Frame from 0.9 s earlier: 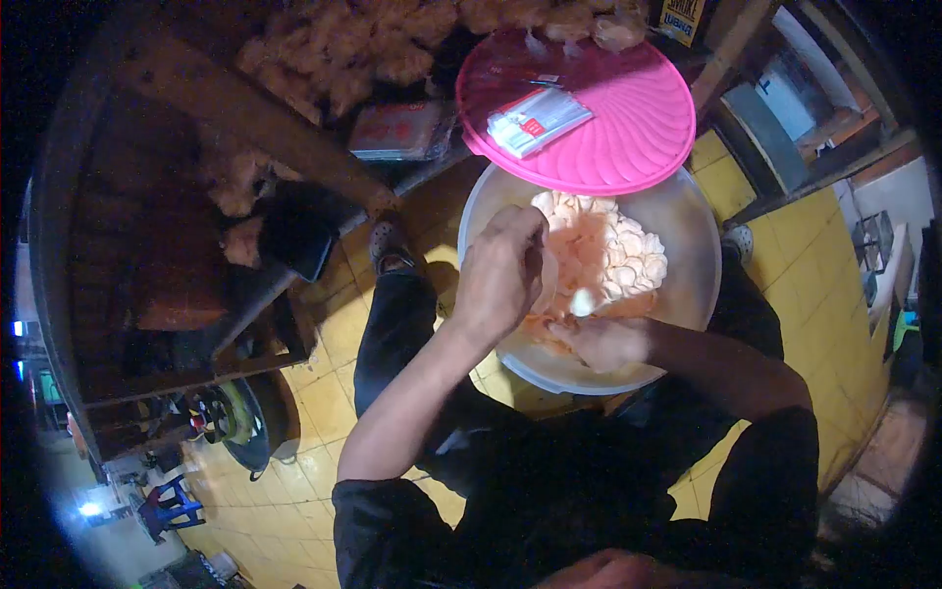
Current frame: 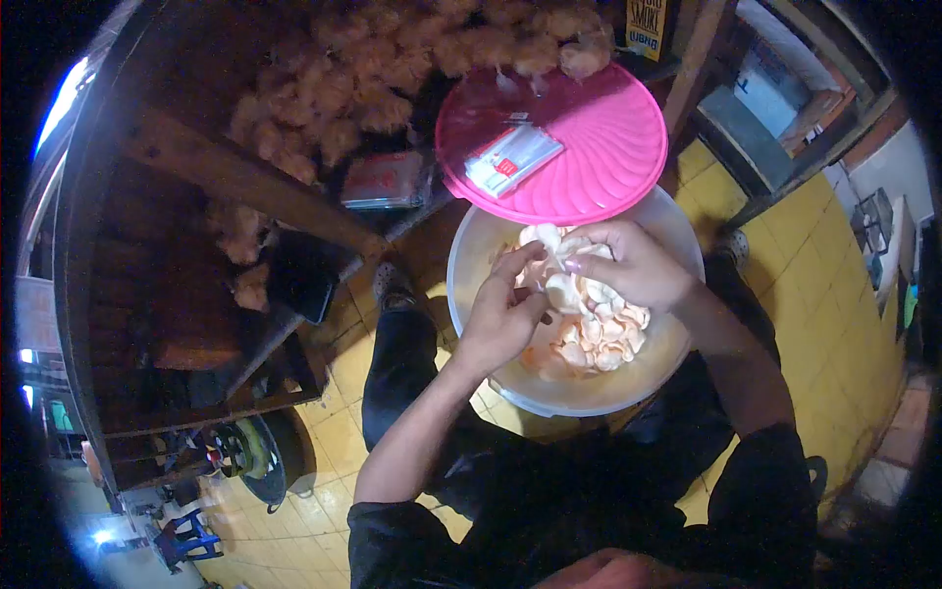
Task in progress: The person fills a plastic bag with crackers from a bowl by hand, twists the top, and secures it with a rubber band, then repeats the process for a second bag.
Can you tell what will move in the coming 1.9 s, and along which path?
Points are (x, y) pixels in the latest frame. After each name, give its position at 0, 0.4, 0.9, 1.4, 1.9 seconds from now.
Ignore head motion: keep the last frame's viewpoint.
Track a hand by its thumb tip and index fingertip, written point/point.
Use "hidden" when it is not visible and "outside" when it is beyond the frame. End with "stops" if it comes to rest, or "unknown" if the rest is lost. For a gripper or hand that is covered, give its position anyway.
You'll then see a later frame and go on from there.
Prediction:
handful of pale crackers: (574, 280) (571, 259) (564, 277) (556, 279) (563, 286)
left hand: (537, 291)/(538, 247) (570, 299)/(545, 229) (540, 280)/(537, 240) (552, 267)/(539, 244) (545, 262)/(562, 256)
right hand: (567, 258)/(552, 256) (562, 244)/(563, 222) (558, 261)/(549, 244) (558, 283)/(540, 264) (564, 275)/(566, 262)

